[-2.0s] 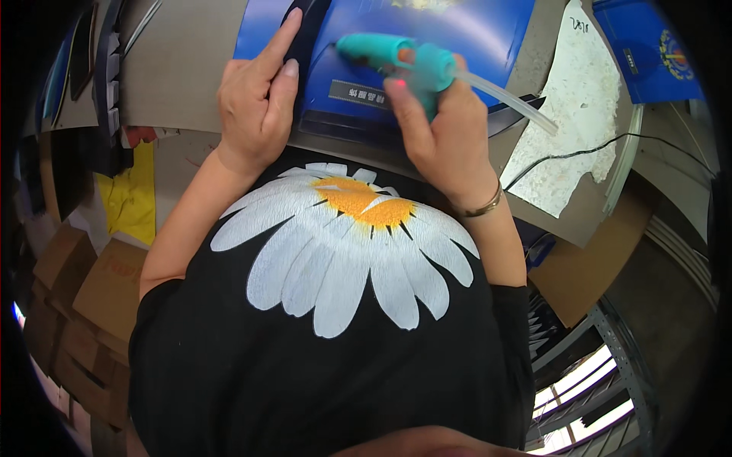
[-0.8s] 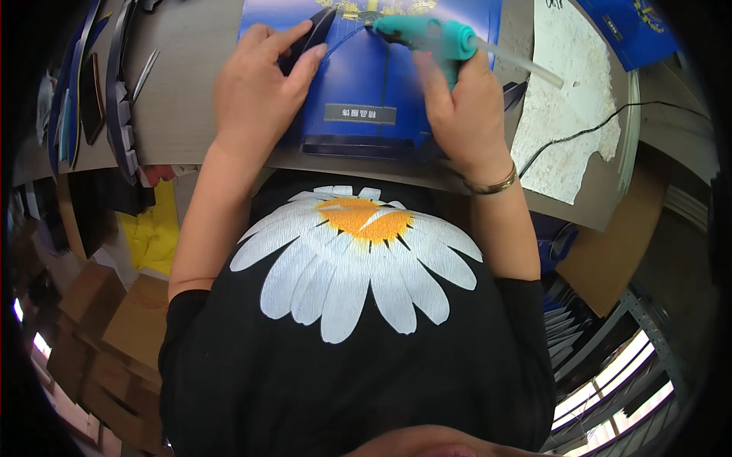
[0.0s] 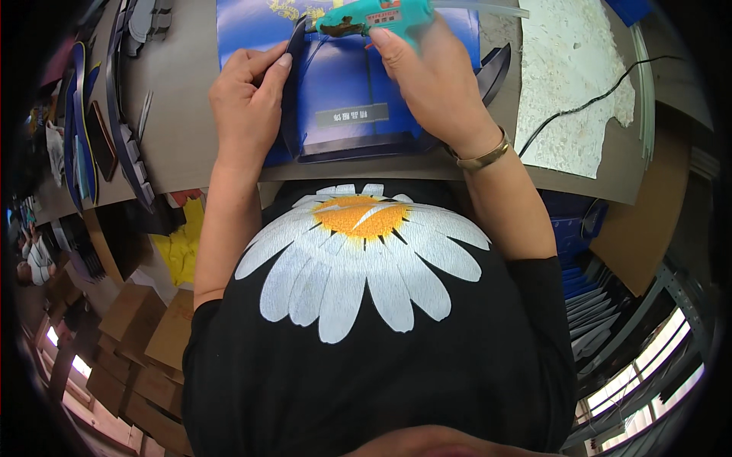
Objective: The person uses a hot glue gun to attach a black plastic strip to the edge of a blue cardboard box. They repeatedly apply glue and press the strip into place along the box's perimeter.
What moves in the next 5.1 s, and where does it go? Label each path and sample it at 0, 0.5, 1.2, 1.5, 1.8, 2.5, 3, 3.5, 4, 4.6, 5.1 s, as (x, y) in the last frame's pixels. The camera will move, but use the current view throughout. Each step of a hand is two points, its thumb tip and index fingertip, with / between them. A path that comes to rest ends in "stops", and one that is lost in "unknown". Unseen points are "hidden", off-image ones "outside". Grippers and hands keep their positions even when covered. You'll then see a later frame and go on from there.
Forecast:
teal hot glue gun: (383, 14) (449, 16) (495, 70) (492, 70) (491, 67) (488, 69) (494, 68) (478, 136) (457, 109) (415, 21) (391, 8)
left hand: (285, 59)/(284, 42) (286, 61)/(284, 43) (313, 45)/(305, 35) (320, 45)/(312, 37) (320, 42)/(315, 31) (303, 56)/(306, 35) (294, 77)/(298, 58) (295, 76)/(297, 62) (290, 80)/(296, 61) (304, 79)/(316, 57) (311, 69)/(331, 36)
right hand: (380, 39)/(379, 23) (443, 37)/(439, 36) (477, 91)/(473, 76) (476, 93)/(466, 78) (472, 90)/(469, 80) (473, 85)/(469, 70) (496, 79)/(481, 67) (486, 155)/(487, 131) (462, 129)/(475, 105) (413, 46)/(434, 26) (390, 34)/(416, 14)

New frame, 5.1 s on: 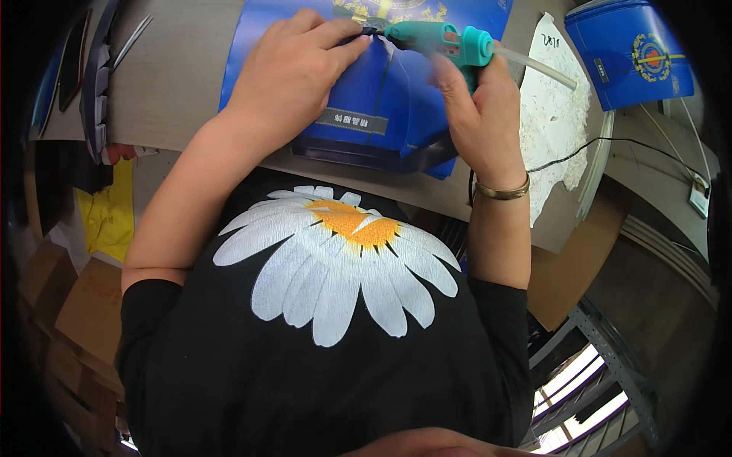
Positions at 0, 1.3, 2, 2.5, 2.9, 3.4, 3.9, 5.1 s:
teal hot glue gun: (448, 43) (574, 172) (535, 166) (539, 160) (550, 155) stops
black curved strip with tabs: (347, 153) (397, 161) (383, 153) (385, 155) (366, 157) (361, 157) (360, 157) (374, 161)
left hand: (331, 60)/(367, 37) (437, 113)/(466, 69) (459, 116)/(444, 38) (460, 119)/(452, 40) (431, 66)/(477, 15) (356, 49)/(371, 34) (354, 46)/(374, 31) (371, 51)/(385, 32)
right hand: (428, 63)/(453, 54) (569, 187)/(571, 170) (519, 176)/(531, 161) (525, 167)/(537, 159) (551, 161)/(549, 176) (455, 108)/(484, 98) (421, 91)/(426, 62) (407, 64)/(416, 56)

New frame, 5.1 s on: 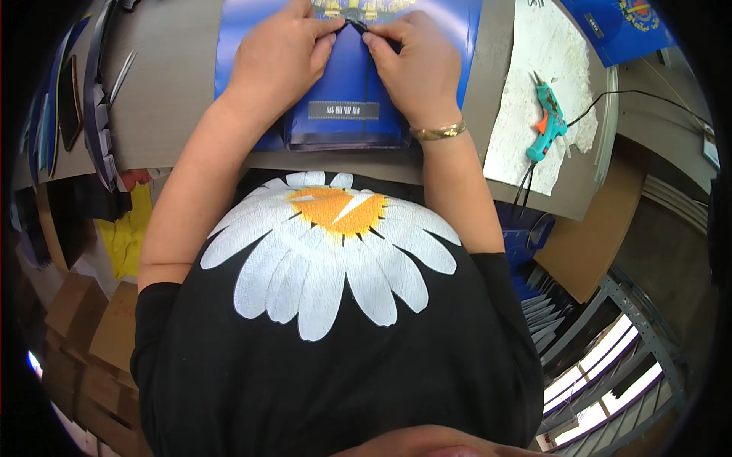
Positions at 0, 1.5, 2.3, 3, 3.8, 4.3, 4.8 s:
blue cardboard box panel with gold emblem: (349, 55) (368, 70) (382, 32) (395, 38) (572, 247) (537, 249) (503, 221)
black curved strip with tabs: (345, 141) (351, 130) (349, 129) (341, 146) (515, 223) (501, 227) (468, 210)
left hand: (327, 40)/(337, 19) (299, 125)/(334, 106) (299, 33)/(308, 6) (173, 28)/outside (476, 145)/(504, 96) (411, 104)/(433, 75) (281, 53)/(294, 11)
right hand: (366, 43)/(374, 34) (387, 136)/(388, 124) (382, 70)/(390, 36) (440, 88)/(468, 64) (587, 296)/(589, 292) (551, 280)/(548, 280) (530, 244)/(530, 253)

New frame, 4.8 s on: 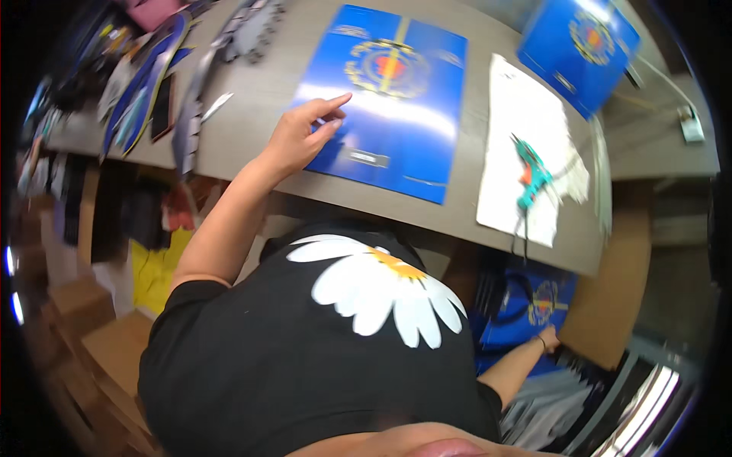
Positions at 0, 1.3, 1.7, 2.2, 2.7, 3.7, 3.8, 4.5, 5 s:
blue cardboard box panel with gold emblem: (528, 306) (535, 277) stops
black curved strip with tabs: (494, 303) (515, 292) stops
black curved strip with tabs: (194, 97) (200, 93) (211, 85) (247, 102) (372, 117) (371, 178) (371, 180) (361, 185) (361, 181)
left hand: (334, 128)/(344, 100) (213, 73)/(208, 61) (223, 75)/(215, 63) (245, 76)/(249, 67) (366, 178)/(373, 148) (305, 157)/(369, 130) (306, 156)/(369, 128) (315, 183)/(339, 167) (318, 190)/(338, 175)
right hand: (557, 324)/(558, 334) (395, 158)/(413, 126) (393, 157)/(411, 126) (393, 149)/(414, 115) (402, 143)/(402, 104) (433, 201)/(432, 180) (436, 205)/(432, 183) (514, 191)/(527, 174) (532, 182)/(537, 186)

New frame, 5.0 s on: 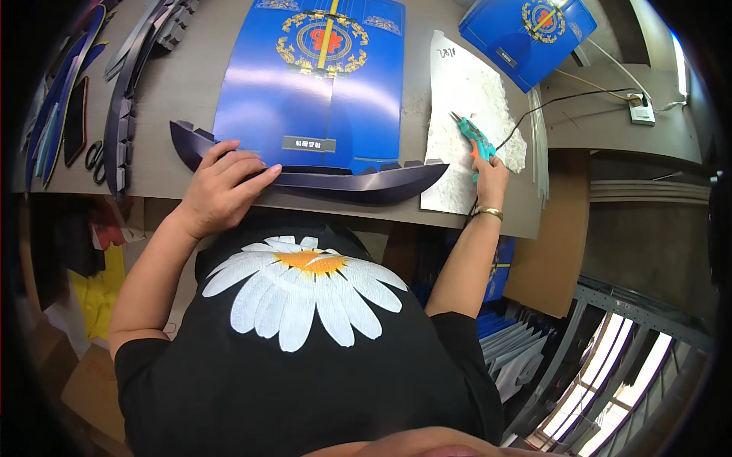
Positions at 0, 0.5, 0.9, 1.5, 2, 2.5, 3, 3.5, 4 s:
teal hot glue gun: (478, 142) (513, 148) (480, 141) (302, 173) (303, 170) (348, 175) (316, 177) (352, 179) (366, 184)
black curved strip with tabs: (309, 181) (302, 187) (301, 191) (295, 193) (294, 193) (301, 196) (294, 194) (301, 196) (303, 194)
right hand: (473, 158)/(477, 160) (488, 157)/(492, 155) (483, 162)/(481, 144) (324, 199)/(327, 175) (321, 194)/(329, 171) (356, 201)/(361, 179) (322, 203)/(326, 178) (354, 203)/(363, 179) (365, 209)/(375, 188)

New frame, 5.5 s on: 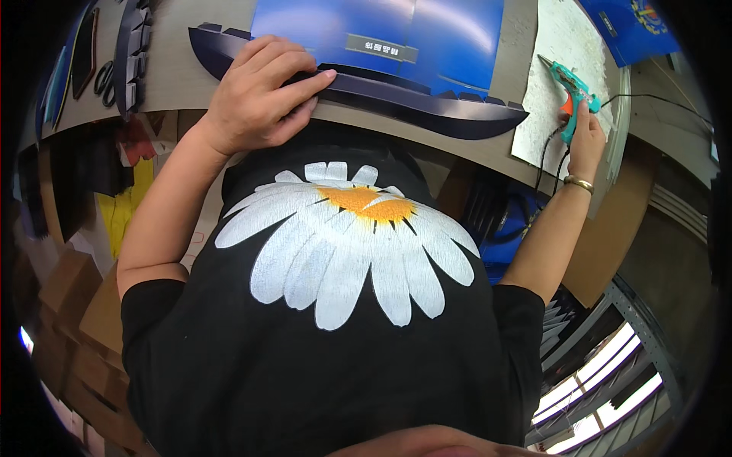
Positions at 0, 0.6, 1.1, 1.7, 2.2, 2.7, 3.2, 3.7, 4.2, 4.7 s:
left hand: (298, 96)/(331, 73) (295, 100)/(327, 70) (293, 107)/(323, 77) (298, 104)/(327, 76) (299, 106)/(322, 79) (304, 105)/(323, 78) (307, 103)/(324, 80) stops
right hand: (578, 102)/(574, 107) (411, 121)/(412, 89) (411, 123)/(413, 94) (416, 121)/(415, 95) (447, 112)/(443, 86) (417, 121)/(429, 91) (415, 118)/(440, 82) (415, 120)/(429, 89) (413, 120)/(428, 92) (409, 122)/(426, 92)

